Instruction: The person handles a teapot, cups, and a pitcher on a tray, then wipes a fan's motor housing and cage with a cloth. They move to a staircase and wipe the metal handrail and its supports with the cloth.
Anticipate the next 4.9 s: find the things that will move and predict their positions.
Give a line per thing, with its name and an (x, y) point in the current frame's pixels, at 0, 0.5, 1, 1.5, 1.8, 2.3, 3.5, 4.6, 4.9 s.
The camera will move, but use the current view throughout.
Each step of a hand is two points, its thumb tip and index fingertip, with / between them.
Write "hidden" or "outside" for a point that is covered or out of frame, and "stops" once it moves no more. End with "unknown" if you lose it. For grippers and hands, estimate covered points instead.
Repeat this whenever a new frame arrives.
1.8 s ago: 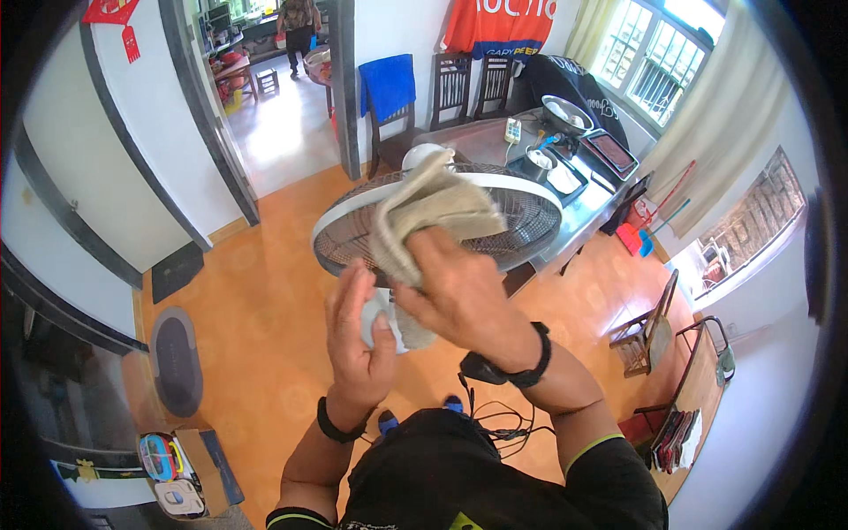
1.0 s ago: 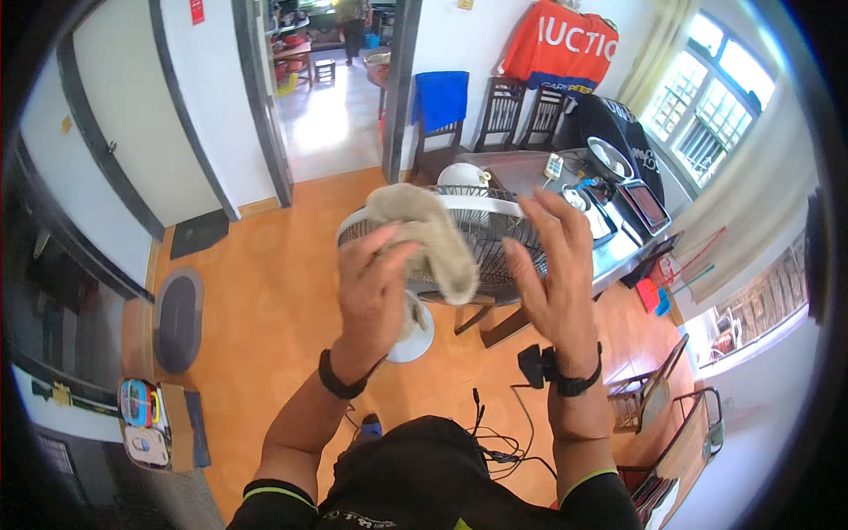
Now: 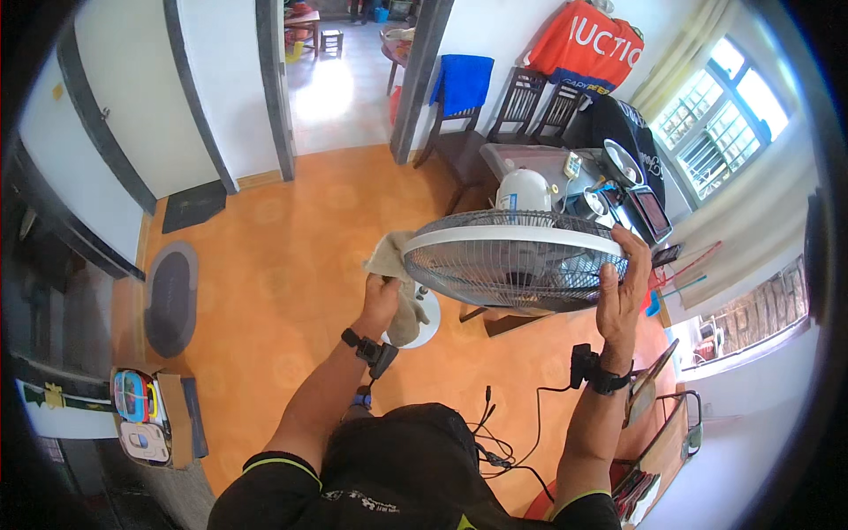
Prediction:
beige cleaning cloth: (395, 272) (401, 281) (468, 248) (422, 314) (412, 300) (456, 321) (455, 344) (476, 350) (454, 331)
left hand: (400, 270)/(402, 259) (407, 265)/(417, 252) (430, 256)/(455, 237) (428, 307)/(422, 284) (407, 265)/(409, 253) (437, 274)/(448, 269) (442, 317)/(453, 310) (465, 318)/(478, 313) (442, 297)/(451, 293)
right hand: (607, 262)/(617, 234) (616, 262)/(623, 230) (617, 262)/(623, 229) (618, 263)/(624, 232) (613, 261)/(623, 229) (601, 269)/(615, 235) (589, 267)/(612, 233) (578, 267)/(606, 236) (573, 267)/(602, 234)

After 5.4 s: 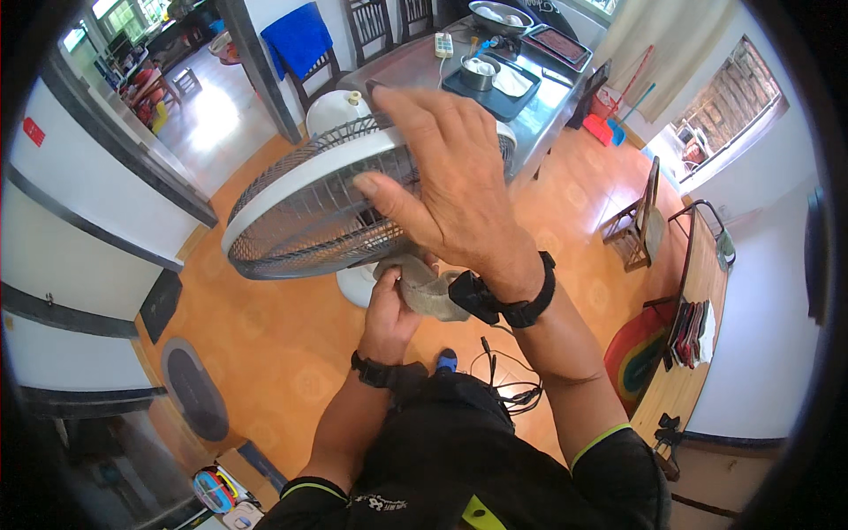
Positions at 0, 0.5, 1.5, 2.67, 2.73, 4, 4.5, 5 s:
beige cleaning cloth: (424, 289) (400, 272) (396, 253) (422, 239) (413, 247) (479, 193) (437, 238) (414, 245)
left hand: (398, 264)/(409, 249) (383, 268)/(405, 262) (334, 219)/(301, 123) (312, 234)/(266, 147) (309, 235)/(264, 148) (314, 234)/(252, 149) (313, 234)/(247, 152) (330, 233)/(251, 152)
right hand: (374, 177)/(391, 104) (411, 292)/(418, 265) (405, 238)/(404, 225) (412, 234)/(417, 221) (403, 244)/(409, 233) (471, 193)/(475, 184) (429, 236)/(434, 218) (399, 269)/(407, 241)

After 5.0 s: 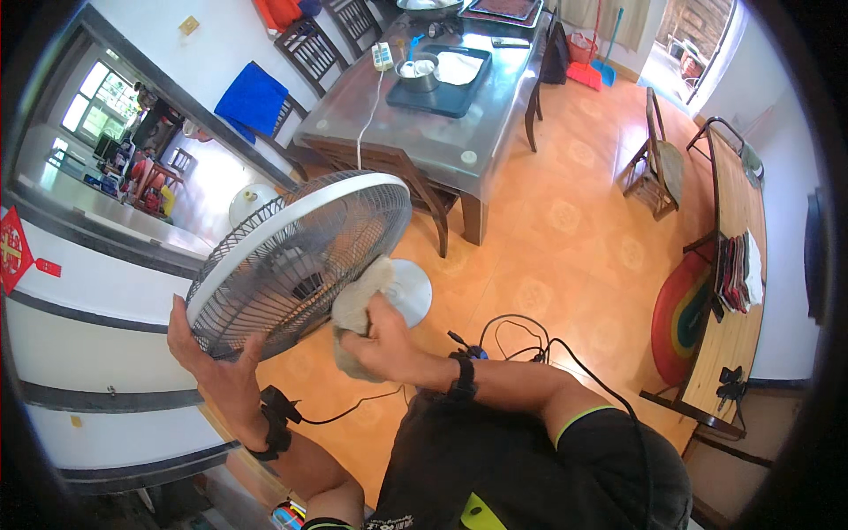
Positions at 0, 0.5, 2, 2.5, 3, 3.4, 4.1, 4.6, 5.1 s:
beige cleaning cloth: (358, 305) (353, 297) (239, 252) (202, 333) (223, 372) (259, 334) (361, 340) (337, 222) (336, 246)
left hand: (262, 330)/(177, 299) (256, 333)/(178, 295) (247, 335)/(177, 319) (248, 376)/(225, 343) (233, 363)/(213, 340) (267, 342)/(246, 335) (336, 331)/(325, 321) (353, 310)/(350, 295) (343, 292)/(340, 276)
right hand: (347, 332)/(351, 303) (346, 327)/(353, 304) (257, 298)/(241, 275) (233, 361)/(211, 352) (226, 376)/(197, 362) (270, 219)/(270, 170) (393, 160)/(386, 144) (454, 153)/(437, 144) (427, 209)/(435, 191)

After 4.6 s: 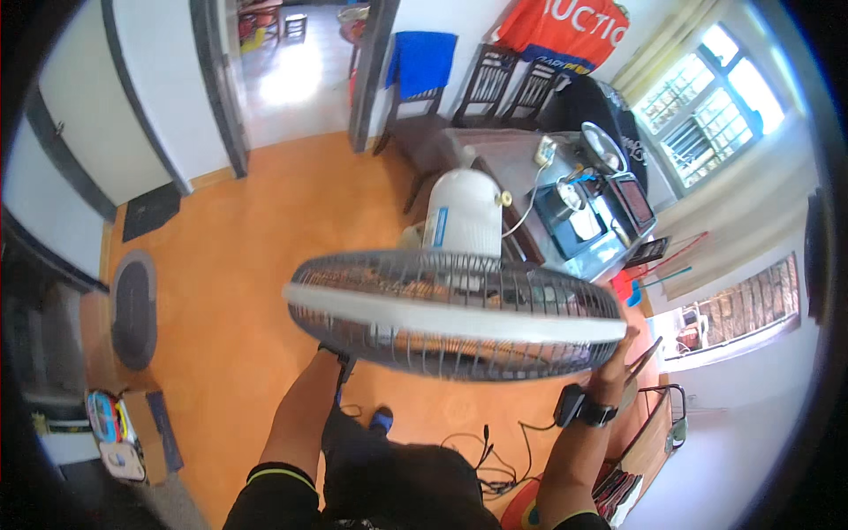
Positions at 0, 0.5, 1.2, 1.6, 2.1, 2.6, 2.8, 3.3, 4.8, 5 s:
beige cleaning cloth: (413, 238) (402, 259) (399, 254) (341, 348) (352, 345) (340, 452) (304, 507) outside hidden hidden
left hand: (356, 318)/(364, 303) (372, 301)/(381, 286) (385, 256)/(390, 240) (347, 304)/(345, 285) (334, 320)/(311, 297) (339, 459)/(319, 424) (310, 515)/(269, 484) unknown
right hand: (636, 336)/(594, 297) (627, 366)/(583, 332) (580, 422)/(561, 359) (606, 403)/(567, 340) (591, 359)/(568, 308) (616, 340)/(608, 334) (348, 480)/(347, 469) outside unknown

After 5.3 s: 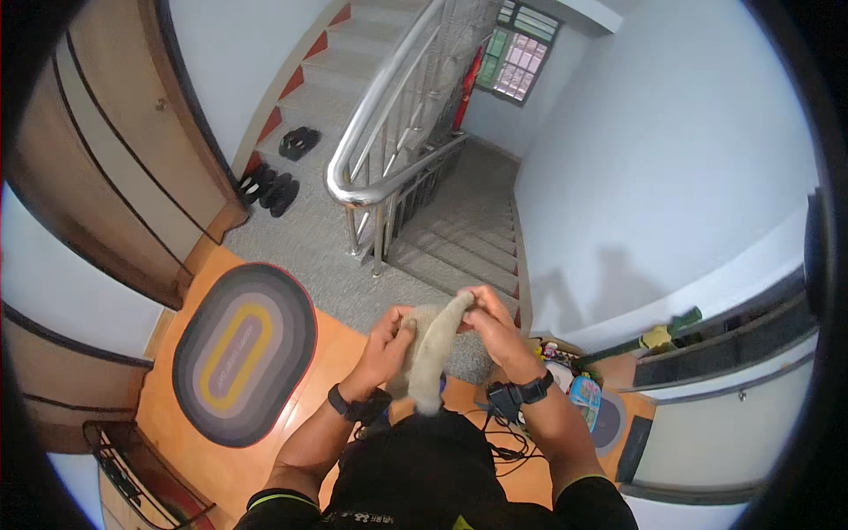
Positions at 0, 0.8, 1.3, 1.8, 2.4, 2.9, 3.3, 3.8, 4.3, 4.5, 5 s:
beige cleaning cloth: (429, 347) (408, 239) (376, 191) (342, 205) (338, 219) (363, 224) (361, 230) (340, 212) (343, 218) (351, 223) (369, 227)
left hand: (416, 325)/(422, 323) (398, 250)/(385, 243) (353, 205)/(348, 198) (347, 208)/(323, 203) (350, 203)/(341, 208) (379, 207)/(370, 213) (375, 209)/(366, 215) (351, 200)/(333, 207) (357, 204)/(347, 205) (366, 206)/(354, 211) (382, 205)/(377, 213)
right hand: (462, 315)/(462, 308) (426, 211)/(408, 193) (398, 187)/(385, 172) (359, 225)/(357, 204) (366, 239)/(353, 222) (391, 226)/(370, 210) (389, 230)/(370, 216) (352, 235)/(344, 232) (371, 231)/(354, 218) (377, 227)/(360, 213) (387, 219)/(367, 208)

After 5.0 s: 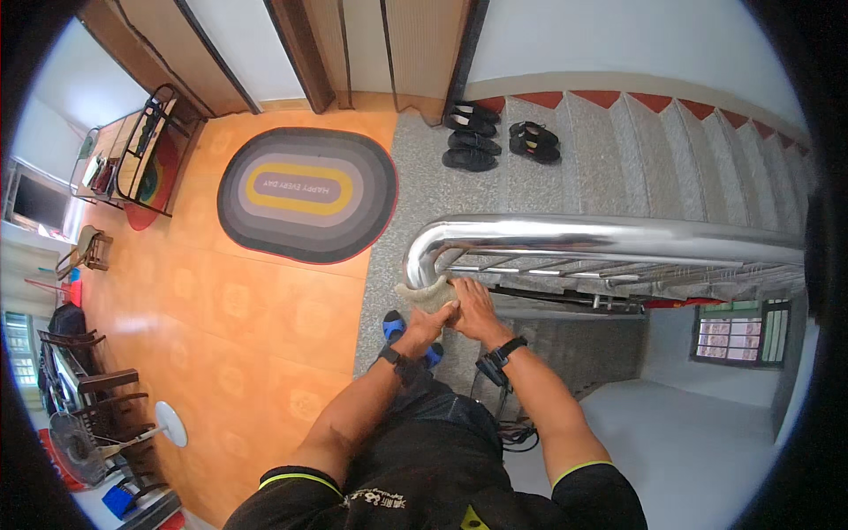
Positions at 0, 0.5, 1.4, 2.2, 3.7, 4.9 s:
beige cleaning cloth: (427, 295) (430, 304) (414, 273) (456, 288) (494, 302) (443, 298)
left hand: (456, 303)/(451, 296) (451, 315)/(452, 298) (426, 276)/(421, 258) (462, 289)/(439, 282) (412, 271)/(394, 267) (415, 269)/(392, 266)
right hand: (450, 312)/(453, 281) (452, 326)/(451, 289) (425, 310)/(412, 282) (474, 311)/(478, 282) (502, 318)/(500, 291) (449, 295)/(451, 273)

